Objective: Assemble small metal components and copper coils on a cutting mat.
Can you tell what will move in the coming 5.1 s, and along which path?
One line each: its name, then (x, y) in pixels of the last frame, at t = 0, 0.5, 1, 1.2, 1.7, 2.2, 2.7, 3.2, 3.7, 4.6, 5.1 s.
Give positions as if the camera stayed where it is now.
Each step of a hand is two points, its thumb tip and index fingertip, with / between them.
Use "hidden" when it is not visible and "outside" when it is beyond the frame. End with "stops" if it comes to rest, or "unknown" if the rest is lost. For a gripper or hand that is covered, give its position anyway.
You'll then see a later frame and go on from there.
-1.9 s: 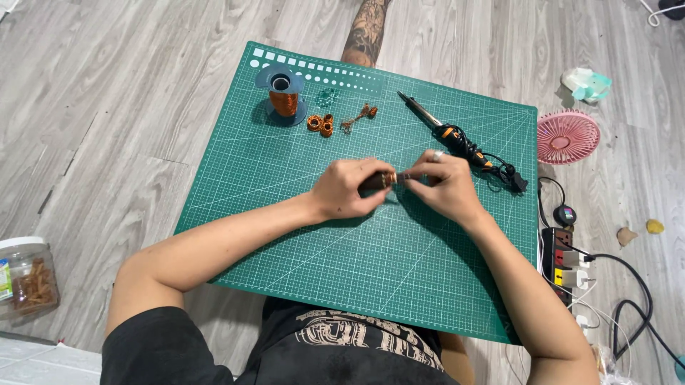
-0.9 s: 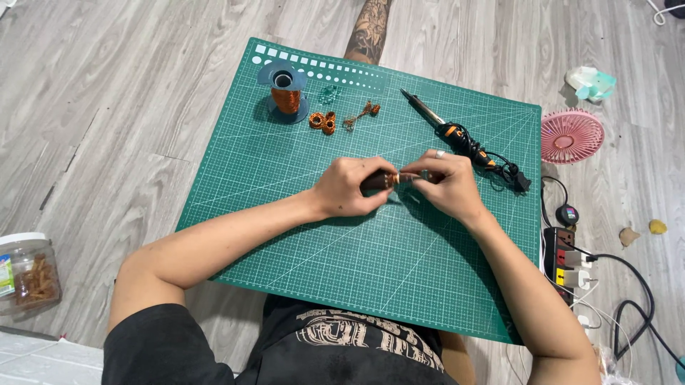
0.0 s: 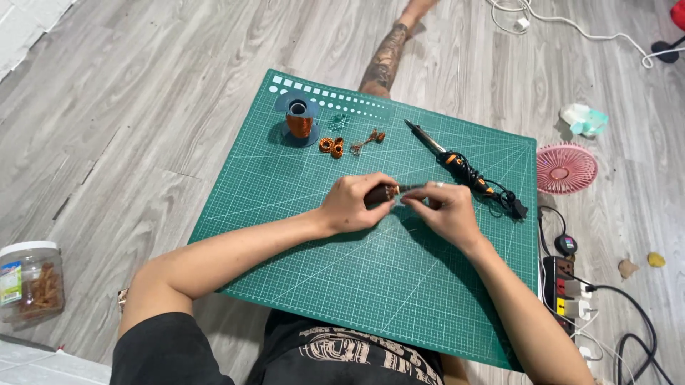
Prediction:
dark-handled screwdriver wound with copper wire: (382, 194) (384, 212) (380, 192) (377, 187) (383, 209) (382, 201) (377, 189) (376, 183) (381, 202) (379, 186) (374, 176)
left hand: (391, 203)/(395, 186) (389, 223)/(398, 198) (392, 201)/(393, 182) (391, 196)/(391, 176) (395, 218)/(391, 201) (396, 208)/(399, 194) (393, 197)/(390, 183) (389, 194)/(390, 181) (393, 205)/(391, 195) (390, 195)/(396, 179) (389, 185)/(387, 161)
right hand: (407, 202)/(406, 195) (405, 207)/(410, 199) (405, 200)/(403, 197) (399, 208)/(396, 203) (402, 200)/(404, 193) (403, 202)/(409, 199) (396, 205)/(404, 202) (406, 201)/(398, 192) (403, 208)/(400, 200) (407, 196)/(401, 190) (400, 207)/(391, 188)

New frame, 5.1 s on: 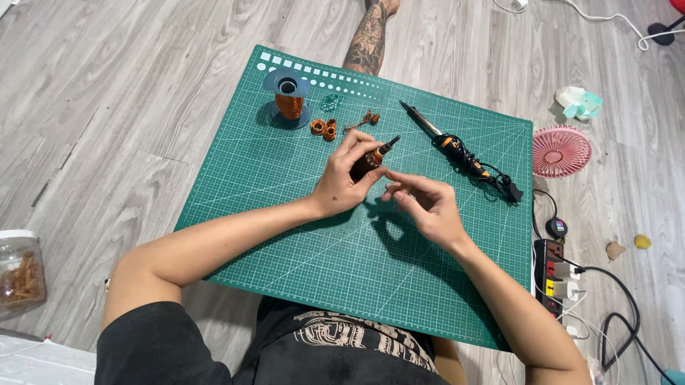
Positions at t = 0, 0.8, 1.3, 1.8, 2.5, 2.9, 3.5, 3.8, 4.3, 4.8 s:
dark-handled screwdriver wound with copper wire: (370, 160) (379, 169) (359, 148) (363, 146) (364, 149) (349, 131) (365, 136) (371, 150) (381, 170) (384, 173)
left hand: (386, 170)/(384, 145) (391, 180)/(390, 156) (368, 146)/(358, 136) (371, 146)/(362, 136) (375, 154)/(366, 137) (349, 120)/(346, 115) (378, 145)/(372, 125) (386, 162)/(385, 143) (391, 182)/(393, 158) (394, 187)/(397, 165)
right hand: (397, 193)/(388, 174) (426, 178)/(415, 177) (382, 206)/(381, 184) (424, 181)/(420, 177) (439, 181)/(447, 177) (396, 209)/(412, 207) (466, 155)/(482, 165) (442, 175)/(458, 165) (396, 211)/(415, 165) (406, 186)/(403, 184)

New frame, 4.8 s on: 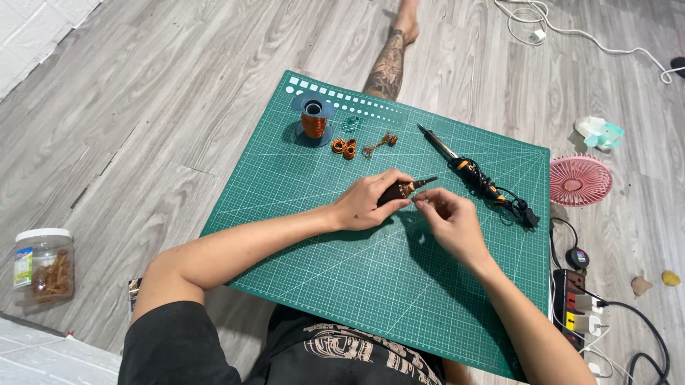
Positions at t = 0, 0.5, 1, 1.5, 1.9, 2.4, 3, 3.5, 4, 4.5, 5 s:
dark-handled screwdriver wound with copper wire: (398, 190) (405, 210) (401, 214) (402, 215) (402, 213) (393, 186) (400, 209) (401, 213) (402, 214) (397, 196) (400, 207)
left hand: (408, 204)/(411, 182) (401, 222)/(412, 200) (403, 222)/(417, 207) (405, 222)/(415, 209) (400, 221)/(413, 205) (399, 198)/(403, 176) (395, 220)/(412, 195) (398, 221)/(419, 203) (399, 221)/(414, 207) (403, 208)/(411, 188) (398, 218)/(414, 200)
right hand: (420, 203)/(416, 202) (425, 201)/(421, 198) (426, 197)/(427, 192) (425, 197)/(433, 196) (424, 198)/(430, 195) (419, 201)/(422, 195) (424, 199)/(427, 194) (426, 200)/(428, 184) (424, 201)/(427, 197) stops

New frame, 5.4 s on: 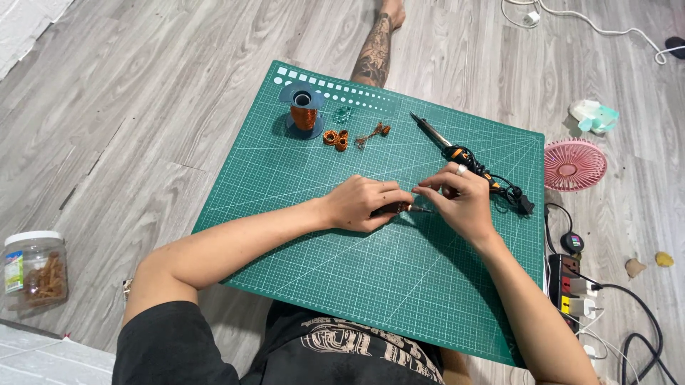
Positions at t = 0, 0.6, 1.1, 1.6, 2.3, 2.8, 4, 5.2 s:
dark-handled screwdriver wound with copper wire: (393, 207) (383, 175) (391, 199) (380, 173) (377, 170) (379, 176) (381, 181) (382, 181)
left hand: (397, 215)/(411, 202) (392, 184)/(395, 165) (399, 211)/(404, 193) (399, 180)/(393, 167) (394, 177)/(391, 170) (396, 185)/(392, 175) stops
right hand: (417, 189)/(422, 182) (409, 197)/(406, 191) (417, 187)/(420, 181) (421, 196)/(423, 192) (451, 168)/(459, 170) (432, 192)/(432, 170) (409, 196)/(401, 183) (404, 199)/(400, 182)

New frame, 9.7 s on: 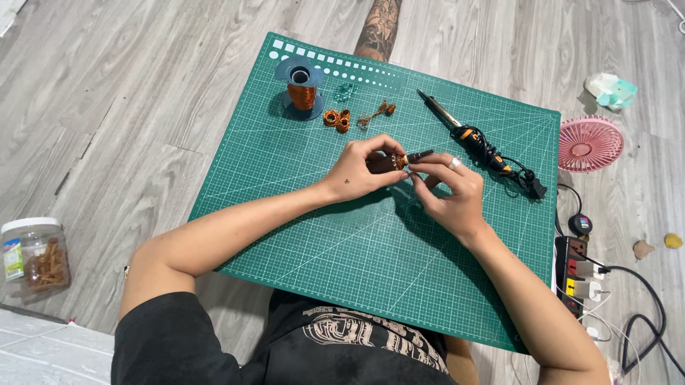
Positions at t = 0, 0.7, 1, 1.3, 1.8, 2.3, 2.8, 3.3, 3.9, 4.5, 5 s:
dark-handled screwdriver wound with copper wire: (390, 163) (389, 163) (389, 163) (388, 162) (387, 161) (385, 160) (383, 159) (385, 157) (382, 157) (390, 171) (399, 186)
left hand: (403, 177)/(403, 156) (404, 176)/(404, 158) (404, 177)/(403, 159) (403, 176)/(404, 158) (403, 175)/(404, 159) (403, 162)/(403, 159) (401, 160)/(404, 159) (395, 163)/(401, 161) (397, 160)/(396, 162) (404, 174)/(404, 166) (407, 192)/(406, 182)
right hand: (413, 175)/(412, 165) (413, 174)/(412, 167) (413, 173)/(412, 168) (413, 173)/(411, 167) (412, 172)/(410, 166) (414, 176)/(412, 170) (422, 181)/(406, 168) (416, 185)/(402, 172) (412, 192)/(398, 176) (415, 189)/(407, 180) (421, 182)/(415, 179)

